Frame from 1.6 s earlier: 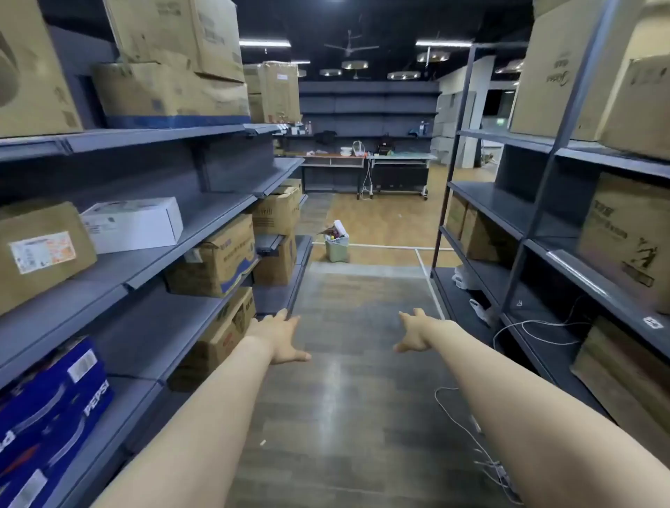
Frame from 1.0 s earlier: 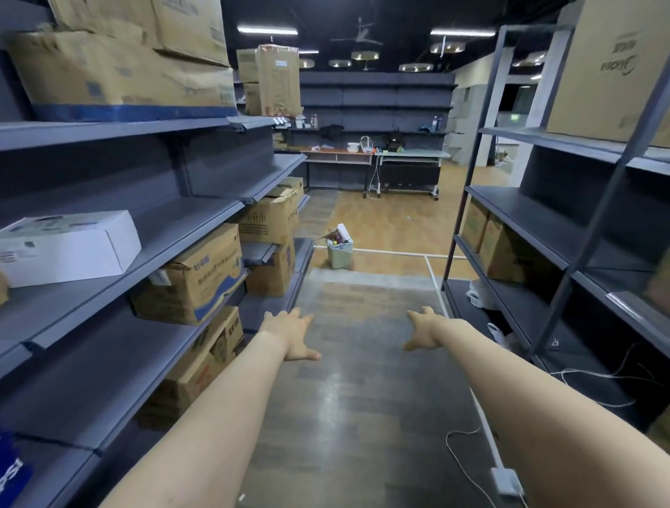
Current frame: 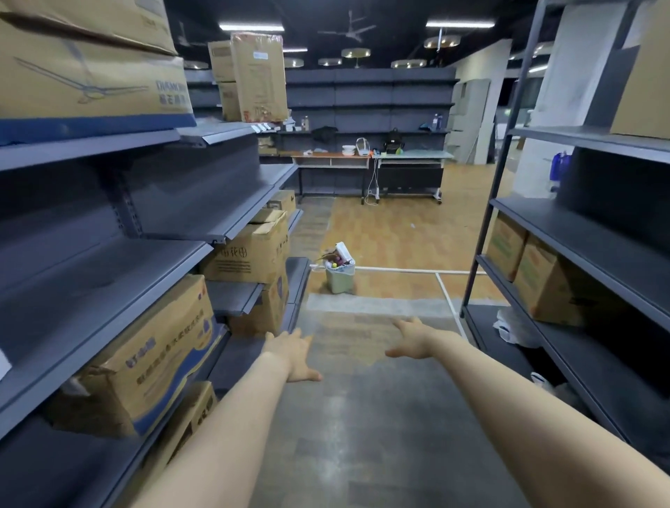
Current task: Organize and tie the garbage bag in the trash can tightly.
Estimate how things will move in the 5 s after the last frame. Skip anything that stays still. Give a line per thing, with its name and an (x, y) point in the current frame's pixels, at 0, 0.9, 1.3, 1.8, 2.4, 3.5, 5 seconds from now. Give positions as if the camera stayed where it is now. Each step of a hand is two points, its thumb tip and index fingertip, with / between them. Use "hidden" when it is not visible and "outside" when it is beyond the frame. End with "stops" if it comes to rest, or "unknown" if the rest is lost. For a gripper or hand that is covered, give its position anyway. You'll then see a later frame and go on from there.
left hand: (323, 374)/(313, 330) (361, 282)/(347, 263) (353, 251)/(344, 239) (363, 229)/(355, 219) (364, 213)/(356, 208) (342, 194)/(335, 190) (346, 193)/(342, 190)
right hand: (384, 352)/(395, 319) (401, 274)/(406, 261) (388, 247)/(393, 238) (398, 226)/(402, 220) (393, 211)/(396, 207) (365, 192)/(367, 188) (364, 190)/(368, 188)

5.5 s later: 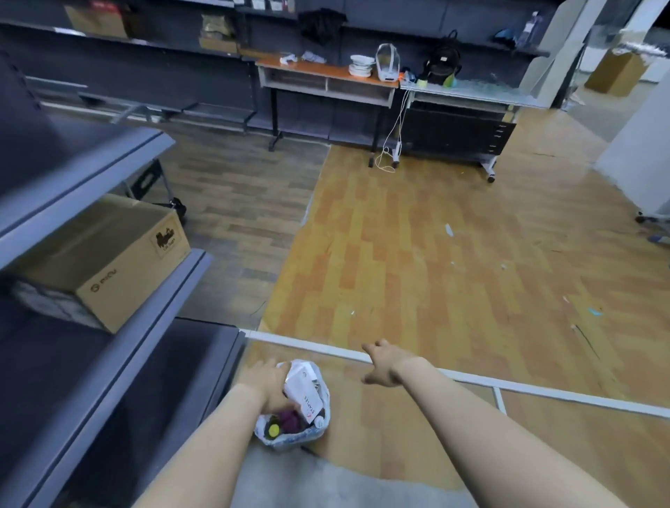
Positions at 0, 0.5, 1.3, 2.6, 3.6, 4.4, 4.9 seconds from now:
white plastic garbage bag: (293, 424) (293, 424) (293, 424) (293, 424) (293, 424) (310, 434) (313, 442)
white staples box: (305, 392) (305, 392) (305, 392) (305, 400) (314, 418) (313, 421) (314, 411)
left hand: (300, 404)/(292, 363) (274, 452)/(266, 412) (281, 451)/(282, 423) (292, 431)/(289, 426) (311, 408)/(313, 387) (312, 416)/(308, 391) (311, 426)/(307, 396)
right hand: (361, 376)/(366, 344) (335, 431)/(341, 398) (315, 443)/(323, 408) (299, 423)/(321, 394) (342, 417)/(353, 413) (335, 430)/(331, 430) (334, 410)/(330, 420)

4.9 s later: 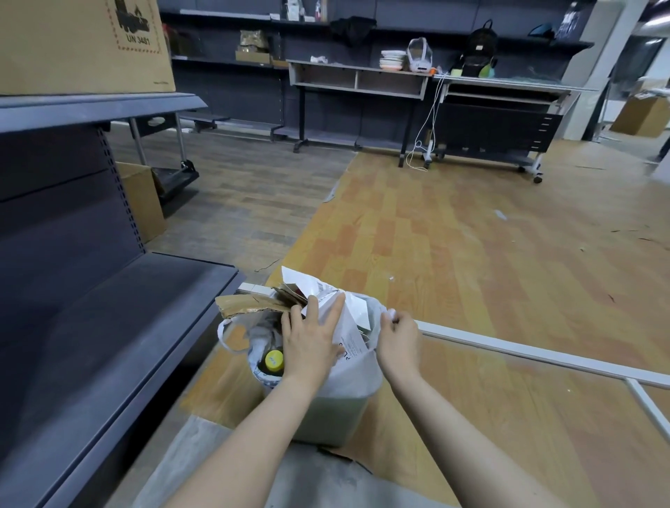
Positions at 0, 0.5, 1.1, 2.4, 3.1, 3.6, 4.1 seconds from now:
white plastic garbage bag: (348, 377) (318, 368) (295, 359) (293, 370) (236, 377) (273, 388) (271, 384)
white staples box: (348, 330) (315, 328) (315, 328) (315, 328) (315, 328) (295, 345) (294, 345)
brown cardboard piece: (251, 305) (251, 305) (251, 305) (251, 305) (251, 305) (241, 313) (234, 309)
left hand: (342, 359)/(336, 300) (284, 308)/(279, 286) (283, 400)/(274, 388) (255, 393)/(261, 392) (255, 402)/(246, 384) (237, 336)/(234, 321) (232, 311)/(232, 309)
right hand: (389, 314)/(382, 332) (385, 293)/(407, 298) (369, 346)/(369, 335) (357, 289)/(373, 299) (313, 299)/(316, 312) (261, 318)/(280, 297) (257, 329)/(275, 326)

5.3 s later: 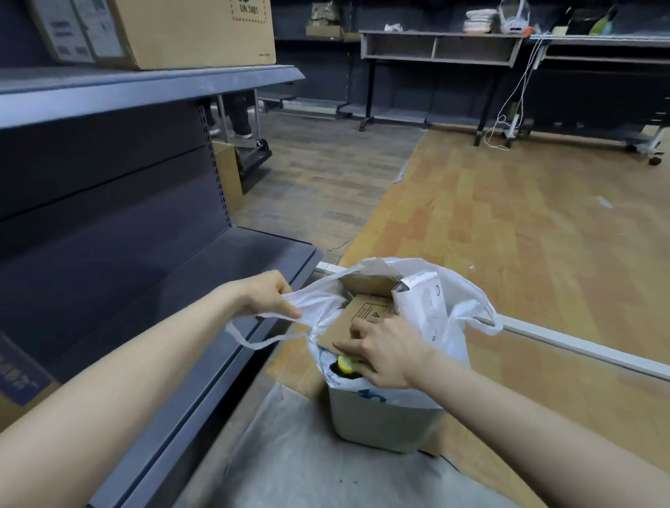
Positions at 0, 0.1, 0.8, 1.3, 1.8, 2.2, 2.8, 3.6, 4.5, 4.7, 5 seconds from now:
white plastic garbage bag: (393, 330) (390, 329) (385, 333) (403, 340) (407, 337) (419, 343) (413, 354) (405, 356) (384, 349) (394, 355) (408, 361)
white staples box: (422, 306) (422, 306) (422, 306) (422, 306) (422, 306) (445, 307) (440, 318) hidden hidden (445, 349) (445, 349)
brown cardboard piece: (358, 319) (353, 320) (369, 309) (395, 349) stops
left hand: (299, 317)/(274, 299) (304, 314)/(283, 312) (311, 323)/(303, 328) (309, 287)/(308, 302) (329, 217)/(321, 227) (446, 330)/(453, 280) (407, 316)/(428, 304) (391, 361)/(386, 325) (351, 265)/(363, 290) (344, 252)/(356, 276) (373, 248)/(364, 261)
right hand: (351, 357)/(335, 342) (345, 351)/(341, 340) (373, 335)/(356, 324) (476, 293)/(512, 295) (481, 315)/(489, 330) (492, 226)/(490, 237) (495, 225)/(476, 235) (384, 283)/(382, 250) (380, 286)/(374, 277) (423, 259)/(417, 235) (439, 237)/(426, 227)

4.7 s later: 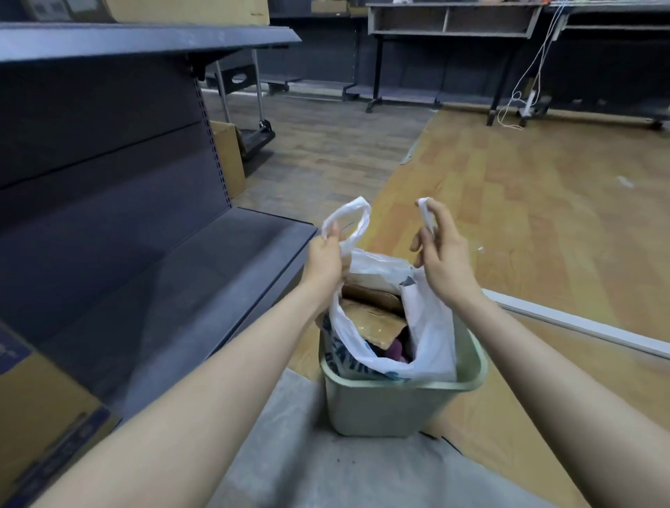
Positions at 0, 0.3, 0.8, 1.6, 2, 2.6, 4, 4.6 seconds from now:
white plastic garbage bag: (389, 330) (403, 335) (402, 333) (414, 339) (396, 334) (402, 332) (390, 360) (390, 365)
pale green trash can: (389, 402) (389, 402) (389, 402) (389, 402) (389, 402) (389, 402) (389, 402) (396, 456)
left hand: (337, 222)/(349, 247) (366, 215)/(356, 228) (362, 204)/(363, 223) (413, 227)/(438, 202) (400, 242)/(418, 223) (395, 247)/(397, 235) (337, 282)/(322, 298) (380, 461)/(359, 422)
right hand: (422, 229)/(416, 203) (439, 203)/(425, 192) (435, 191)/(421, 188) (418, 200)/(405, 247) (404, 207)/(396, 251) (432, 213)/(422, 198) (430, 308)/(438, 316) (414, 332)/(409, 329)

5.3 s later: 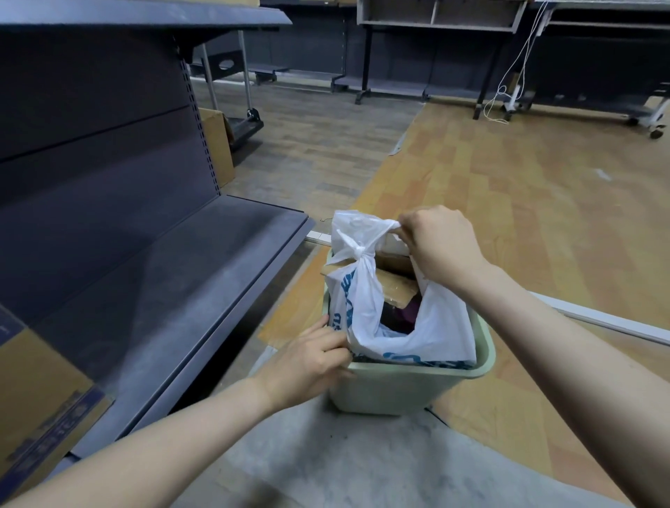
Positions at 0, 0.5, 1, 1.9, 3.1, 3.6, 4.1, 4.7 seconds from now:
white plastic garbage bag: (398, 304) (402, 281) (410, 284) (359, 300) (329, 288) (318, 296) (317, 290) (323, 303)
pale green trash can: (396, 385) (388, 368) (324, 398) stops
left hand: (351, 360)/(341, 360) (363, 358)/(332, 320) (356, 232)/(358, 250) (421, 301)/(345, 294) (338, 296)/(317, 312) (308, 272)/(307, 266) (301, 222)/(299, 226) (324, 220)/(317, 216)
right hand: (401, 220)/(421, 239) (396, 197)/(415, 217) (417, 171)/(425, 191) (334, 167)/(368, 192) (323, 183)/(349, 195) (302, 187)/(332, 213) (305, 193)/(342, 209) (321, 204)/(316, 217)

